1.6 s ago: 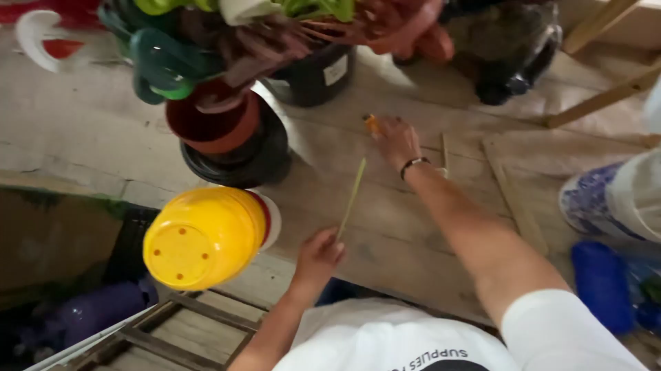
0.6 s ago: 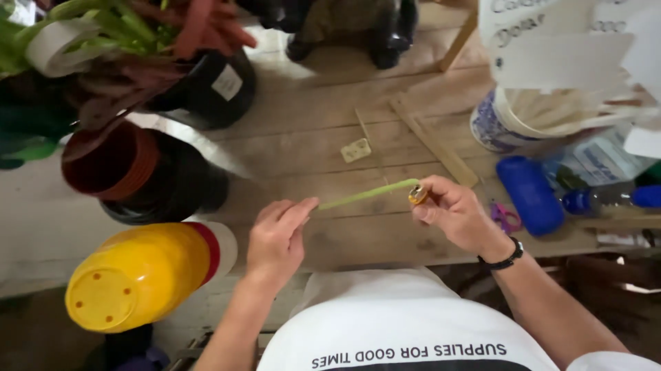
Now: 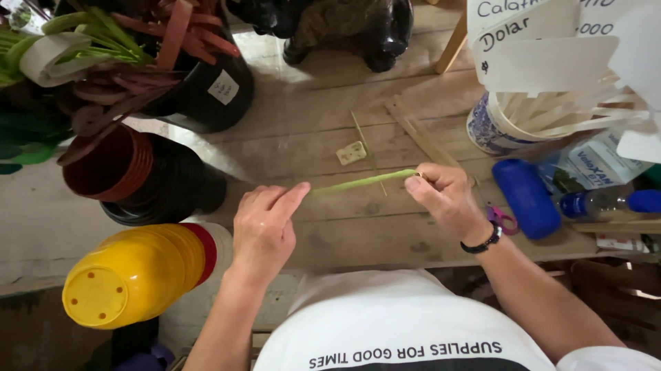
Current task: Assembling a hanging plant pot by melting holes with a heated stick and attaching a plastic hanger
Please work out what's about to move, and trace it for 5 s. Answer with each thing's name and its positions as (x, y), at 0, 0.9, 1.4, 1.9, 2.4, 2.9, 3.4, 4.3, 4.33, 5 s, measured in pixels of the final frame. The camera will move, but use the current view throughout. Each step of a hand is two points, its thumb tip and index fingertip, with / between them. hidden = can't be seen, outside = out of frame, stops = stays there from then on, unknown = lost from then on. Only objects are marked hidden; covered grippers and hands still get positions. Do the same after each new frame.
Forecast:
right hand: (411, 179)/(424, 202) (395, 188)/(400, 194) (396, 192)/(403, 196) (394, 190)/(401, 195) (395, 188)/(403, 195) stops

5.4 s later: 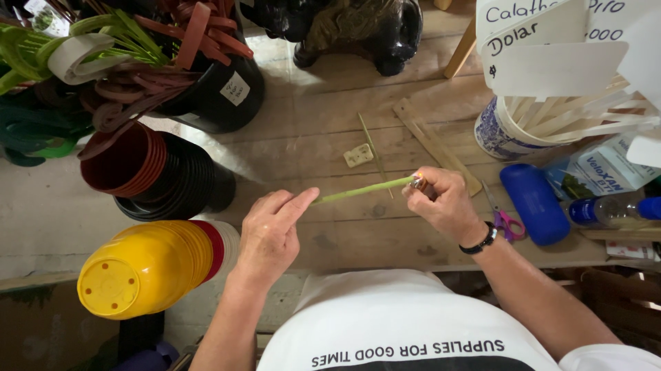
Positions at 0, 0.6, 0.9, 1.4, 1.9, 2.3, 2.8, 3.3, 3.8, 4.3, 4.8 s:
green incense stick: (367, 190) (366, 190) (367, 190) (366, 194) (366, 195) (367, 195) (361, 193) (362, 189) (363, 190) (373, 194) (396, 199)
orange lighter: (419, 183) (418, 187) (418, 186) (420, 188) (418, 190) (416, 192) (423, 200) (440, 210) (444, 207) (449, 204) (449, 204)
left hand: (287, 211)/(315, 195) (289, 210)/(315, 196) (291, 210)/(316, 197) (293, 212)/(315, 200) (290, 212)/(313, 202) (292, 213)/(315, 203) (287, 213)/(312, 200) (289, 209)/(310, 196) (302, 215)/(316, 200) (323, 221)/(329, 206) (362, 226)/(364, 208)
right hand: (408, 192)/(414, 199) (409, 194)/(416, 201) (409, 194)/(417, 202) (409, 198)/(415, 204) (408, 199)/(413, 204) (407, 199)/(418, 209) (411, 203)/(420, 202) (440, 217)/(443, 208) (414, 212)/(416, 198) (363, 229)/(361, 211) (367, 225)/(365, 215)

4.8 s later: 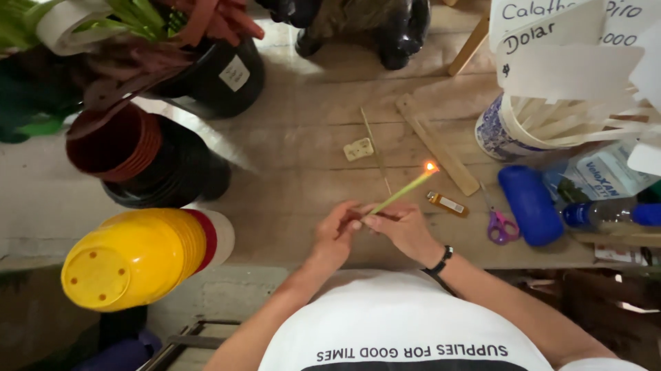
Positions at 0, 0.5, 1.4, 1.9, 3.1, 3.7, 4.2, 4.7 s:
green incense stick: (395, 196) (476, 218) (460, 198) (408, 168) (383, 183) (377, 179) (383, 178) (383, 191)
flat wooden incense holder: (437, 145) (438, 143) (376, 163) (310, 200) (318, 222) (316, 216) (325, 216) (331, 217)
left hand: (359, 221)/(361, 203) (416, 118)/(416, 121) (339, 162)/(341, 149) (291, 222)/(282, 195) (308, 235)/(290, 202) (309, 233)/(289, 201) (320, 233)/(302, 200) (323, 234)/(306, 200)
right hand: (365, 220)/(363, 210) (435, 226)/(435, 218) (430, 218)/(427, 216) (403, 194)/(407, 198) (330, 203)/(338, 196) (324, 201)/(331, 194) (323, 207)/(330, 200) (324, 214)/(326, 203)

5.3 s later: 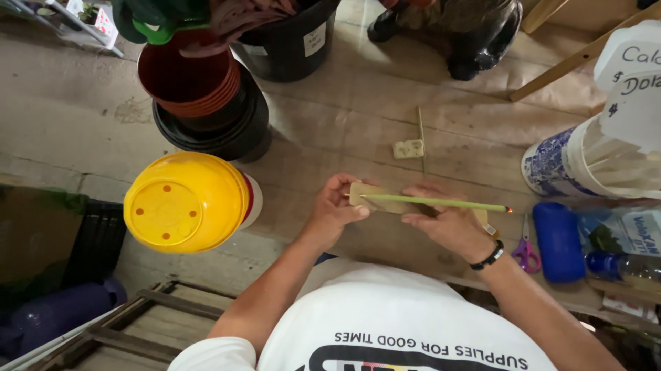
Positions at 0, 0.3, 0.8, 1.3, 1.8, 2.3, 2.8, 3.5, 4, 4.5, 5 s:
green incense stick: (436, 202) (438, 198) (435, 186) (431, 180) (432, 179) (437, 173) (444, 122) (455, 95) stops
flat wooden incense holder: (418, 205) (421, 201) (428, 192) (428, 190) (426, 190) (428, 183) (439, 132) (450, 103) (452, 104) stops
left hand: (369, 211)/(357, 179) (370, 204)/(359, 176) (360, 183)/(358, 179) (359, 183)/(359, 182) (359, 182)/(359, 181) (365, 173)/(364, 174) (378, 116)/(377, 122) (375, 105)/(379, 97) (395, 98)/(401, 81) (388, 101)/(391, 82) (355, 186)/(363, 169)
right hand: (404, 216)/(405, 191) (409, 213)/(410, 189) (405, 197)/(407, 179) (405, 200)/(400, 183) (404, 199)/(401, 191) (408, 184)/(406, 179) (417, 134)/(413, 122) (430, 101)/(431, 96) (433, 103)/(429, 102) (457, 132)/(450, 126) (407, 156)/(406, 141)

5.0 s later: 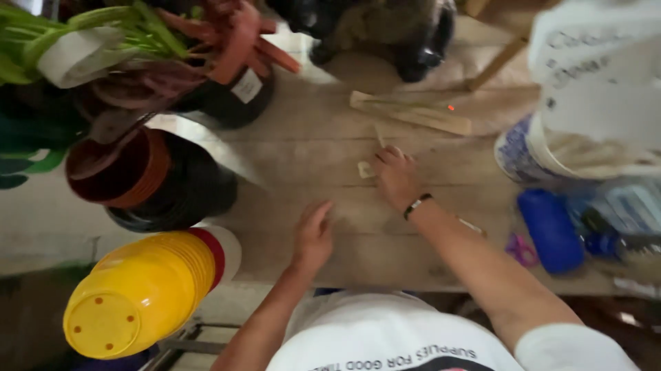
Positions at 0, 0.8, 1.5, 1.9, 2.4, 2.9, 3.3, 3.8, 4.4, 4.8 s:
stack of yellow, red and white pots: (147, 292) (147, 292) (147, 292) (147, 292) (147, 292) (28, 346) (63, 336) (53, 347) (157, 278) (144, 224)
stack of terracotta and black pots: (148, 175) (148, 175) (148, 175) (148, 175) (148, 175) (139, 177) (202, 176) (320, 198) (314, 209) (314, 209)
left hand: (327, 220)/(331, 201) outside outside outside (114, 330)/(77, 294) outside (108, 361)/(29, 329) (112, 358)/(7, 328) (188, 304)/(129, 273) (184, 256)/(121, 225)
right hand: (377, 175)/(373, 159) (436, 233)/(435, 210) (360, 260)/(357, 250) (355, 266)/(355, 252) (222, 239)/(230, 226) (151, 203)/(174, 178) (243, 190)/(241, 185) (363, 218)/(360, 203) (302, 333)/(298, 302) (304, 327)/(298, 304)

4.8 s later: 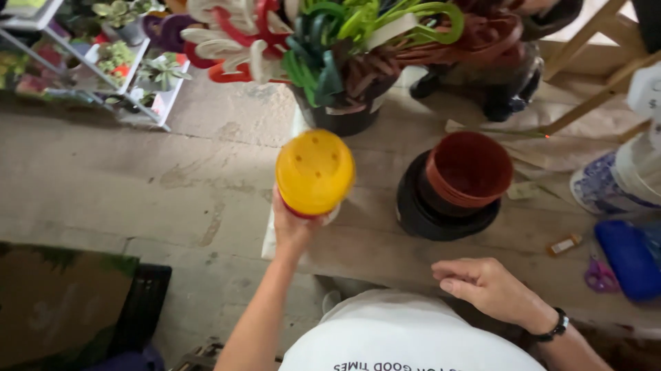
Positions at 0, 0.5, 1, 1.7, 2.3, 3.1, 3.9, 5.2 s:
stack of yellow, red and white pots: (314, 175) (314, 144) stops
stack of terracotta and black pots: (456, 185) (456, 185) (452, 182) (451, 175) (427, 144) stops
lime green plastic pot hanger: hidden hidden hidden hidden hidden (446, 17) outside hidden
left hand: (328, 213)/(282, 178) (328, 187)/(291, 153) (372, 217)/(368, 196) (427, 182)/(396, 164) (410, 167)/(388, 135) (364, 209)/(369, 193) (280, 181)/(289, 176) (355, 166)/(365, 159)
right hand: (445, 284)/(431, 268) (514, 228)/(520, 209) (469, 167)/(477, 147) (479, 150)/(475, 129) (453, 102)/(454, 92) (523, 50)/(515, 59) (417, 7)/(412, 5) unknown

